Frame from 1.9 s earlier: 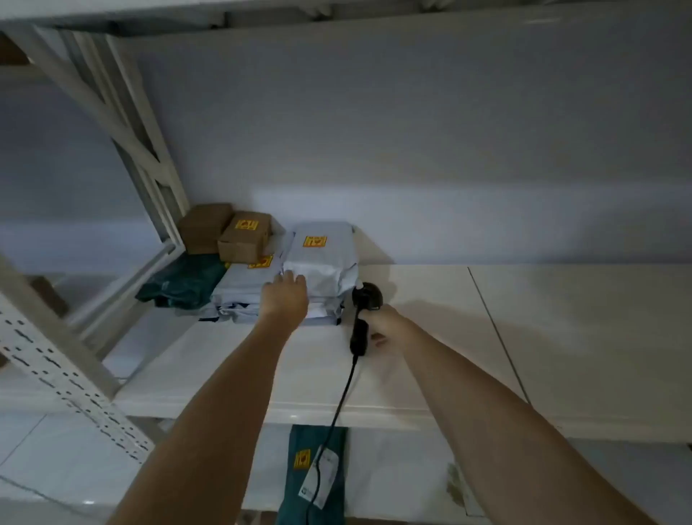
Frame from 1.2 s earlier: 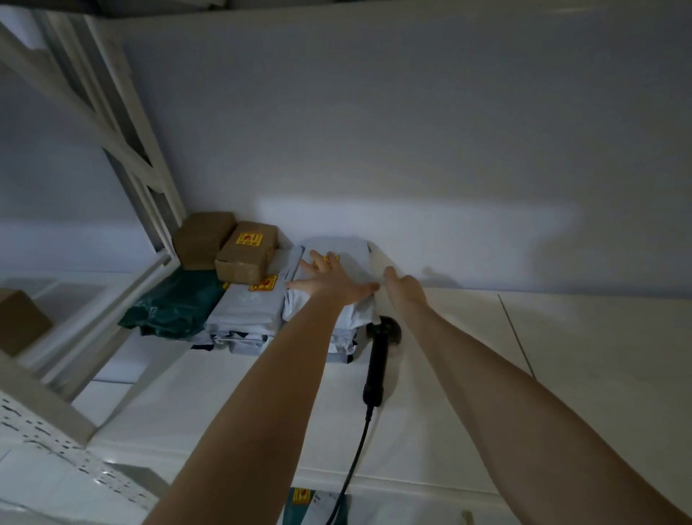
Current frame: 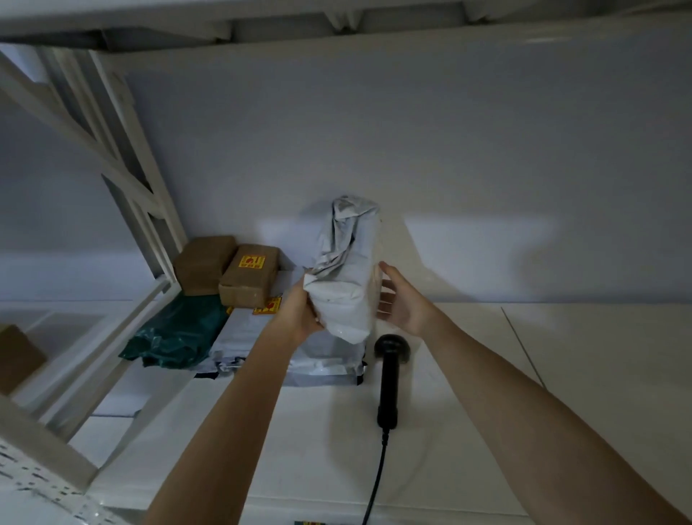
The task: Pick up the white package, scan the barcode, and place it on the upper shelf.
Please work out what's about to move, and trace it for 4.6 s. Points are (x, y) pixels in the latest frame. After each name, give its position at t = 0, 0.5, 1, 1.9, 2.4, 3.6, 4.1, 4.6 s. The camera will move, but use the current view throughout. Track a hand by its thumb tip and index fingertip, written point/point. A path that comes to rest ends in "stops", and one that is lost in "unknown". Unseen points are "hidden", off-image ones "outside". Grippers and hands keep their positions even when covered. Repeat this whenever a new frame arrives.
bulky white mailer package: (346, 268) (359, 288) (353, 298) (343, 306) (370, 302) (349, 315) (340, 324) (350, 348)
black corded barcode scanner: (389, 379) (389, 379) (389, 379) (425, 372) (418, 323) (443, 368) (428, 380) (392, 405)
left hand: (314, 276)/(334, 283) (337, 236)/(332, 255) (347, 300)/(317, 283) (337, 323)/(312, 295) (373, 326)/(351, 298) (333, 317)/(328, 310) (312, 323)/(319, 320) (313, 338)/(322, 337)
right hand: (376, 266)/(367, 282) (376, 282)/(373, 287) (410, 288)/(406, 291) (411, 355)/(412, 359) (394, 319)/(400, 331) (431, 344)/(443, 350) (409, 359)/(423, 368) (366, 419)/(386, 311)

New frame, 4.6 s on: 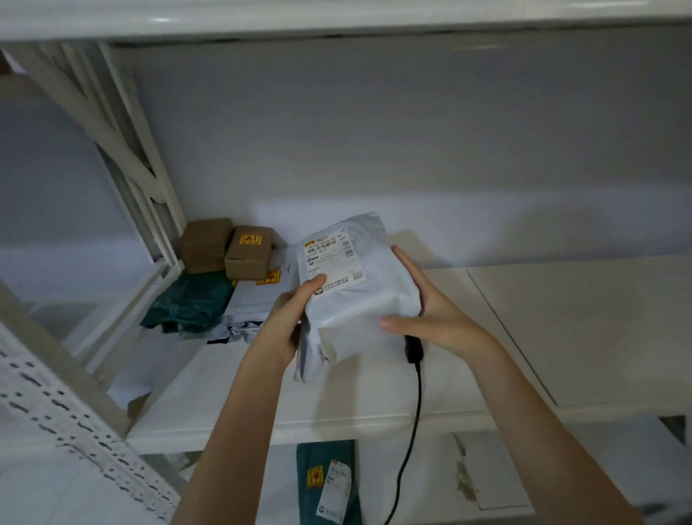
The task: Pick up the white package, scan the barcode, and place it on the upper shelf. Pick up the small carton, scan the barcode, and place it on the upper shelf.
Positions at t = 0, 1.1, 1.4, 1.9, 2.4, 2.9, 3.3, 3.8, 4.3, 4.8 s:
bulky white mailer package: (355, 290) outside outside outside outside outside outside hidden hidden hidden
small carton with yellow stickers: (250, 252) (250, 252) (250, 252) (250, 252) (250, 252) (250, 252) (250, 252) (250, 252) (250, 248) (283, 240)

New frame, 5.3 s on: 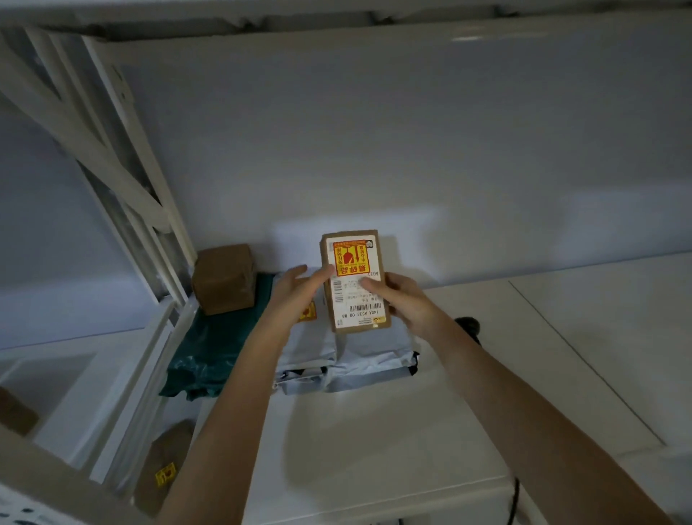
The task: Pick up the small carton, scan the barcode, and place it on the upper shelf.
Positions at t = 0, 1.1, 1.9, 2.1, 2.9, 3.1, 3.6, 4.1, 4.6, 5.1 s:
black corded barcode scanner: (469, 330) (479, 359) (526, 355) (496, 360) (503, 351) (492, 364) (479, 370) (473, 366) stops
small carton with yellow stickers: (355, 280) (423, 321) (420, 320) (420, 310) (412, 325) (405, 332) (404, 348) (436, 359) outside hidden
left hand: (334, 264)/(322, 268) (426, 342)/(412, 342) (436, 347)/(421, 343) (442, 342)/(428, 343) (427, 350)/(411, 347) (415, 354)/(403, 354) (407, 359)/(386, 367) (424, 359)/(404, 366) outside unknown
right hand: (359, 283)/(357, 281) (477, 359)/(485, 360) (495, 358)/(493, 353) (465, 363)/(473, 366) (480, 344)/(484, 343) (473, 351)/(477, 354) (457, 355)/(467, 372) (461, 403)/(460, 329) outside/(618, 472) unknown

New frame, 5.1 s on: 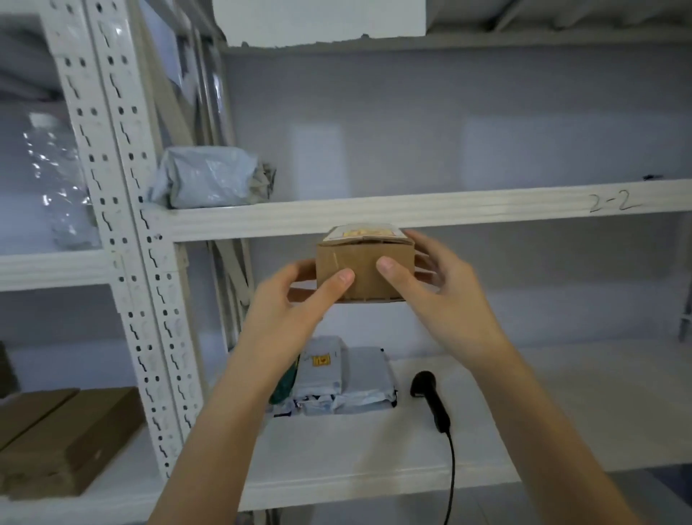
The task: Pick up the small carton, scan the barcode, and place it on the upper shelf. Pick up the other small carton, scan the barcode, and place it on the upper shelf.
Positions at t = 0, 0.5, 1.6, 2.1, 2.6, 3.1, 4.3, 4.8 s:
small carton with yellow stickers: (364, 264) (321, 172) (311, 180) stops
small brown carton with white label: (275, 334) (275, 334) (275, 334) (275, 334) (275, 334) (273, 327) (323, 321) (374, 332)
left hand: (348, 271)/(340, 254) (304, 160)/(300, 164) (287, 210)/(283, 201) (306, 400)/(302, 404) (284, 363)/(270, 355) (281, 341)/(265, 326) (331, 337)/(314, 316) (368, 327)/(360, 330)
right hand: (378, 252)/(392, 223) (332, 154)/(335, 156) (370, 191)/(364, 187) (359, 382)/(363, 389) (311, 358)/(312, 371) (287, 335)/(280, 339) (326, 330)/(321, 331) (391, 329)/(382, 334)

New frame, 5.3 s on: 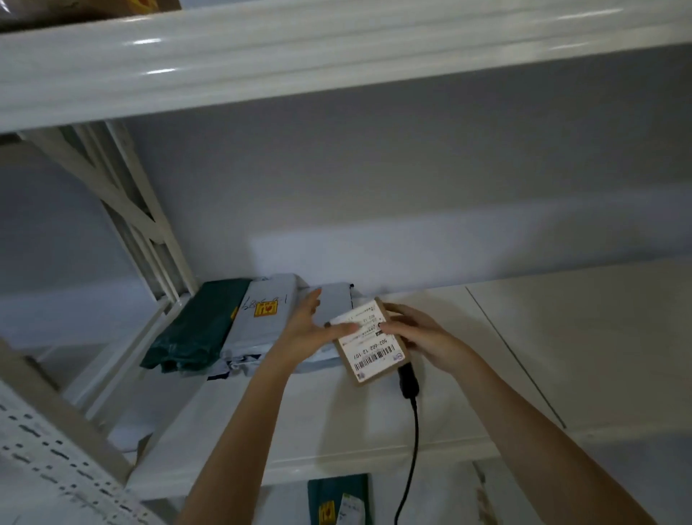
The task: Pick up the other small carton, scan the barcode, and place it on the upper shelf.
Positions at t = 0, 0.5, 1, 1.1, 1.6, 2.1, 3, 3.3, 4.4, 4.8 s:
black corded barcode scanner: (407, 375) (407, 375) (407, 375) (407, 375) (400, 356) (373, 326) (391, 327) (406, 348) (398, 364) (398, 364)
small brown carton with white label: (369, 341) (361, 333) (340, 317) (332, 319) (322, 321) (331, 315) (336, 318) (331, 332) (288, 350) hidden
left hand: (358, 325)/(324, 290) (349, 326)/(338, 293) (331, 332)/(330, 330) (325, 328)/(326, 330) (317, 334)/(317, 337) (334, 327)/(326, 328) (337, 332)/(328, 333) (332, 346)/(323, 351) (246, 404)/(242, 347) unknown
right hand: (378, 328)/(374, 307) (372, 309)/(377, 283) (348, 323)/(352, 318) (367, 305)/(363, 313) (383, 357)/(388, 359) (355, 329)/(359, 332) (382, 312)/(385, 321) (391, 332)/(400, 340) (310, 387)/(327, 313) unknown

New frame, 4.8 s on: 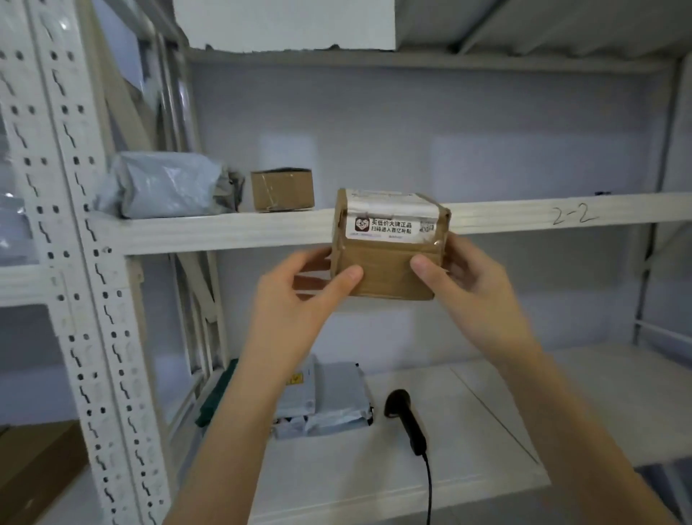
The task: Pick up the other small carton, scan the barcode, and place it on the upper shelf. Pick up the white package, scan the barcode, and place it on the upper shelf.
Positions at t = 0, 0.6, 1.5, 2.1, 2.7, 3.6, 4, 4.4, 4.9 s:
small brown carton with white label: (389, 245) (363, 176) (357, 176) hidden hidden hidden hidden hidden hidden
flat white package with handwriting: (297, 388) (297, 388) (297, 388) (297, 388) (292, 377) (309, 334) (347, 361) (355, 380) (365, 347)
left hand: (357, 267)/(344, 247) (349, 184)/(342, 194) (325, 317)/(336, 325) (304, 411)/(282, 402) (318, 402)/(291, 389) (332, 341)/(304, 338) (336, 358)/(333, 361) (361, 356)/(360, 311) (353, 362)/(348, 362)
right hand: (413, 262)/(414, 237) (381, 172)/(380, 171) (414, 285)/(404, 288) (329, 392)/(330, 397) (314, 387)/(311, 390) (310, 381)/(333, 353) (359, 361)/(362, 369) (373, 387)/(372, 371) (376, 364)/(375, 363)

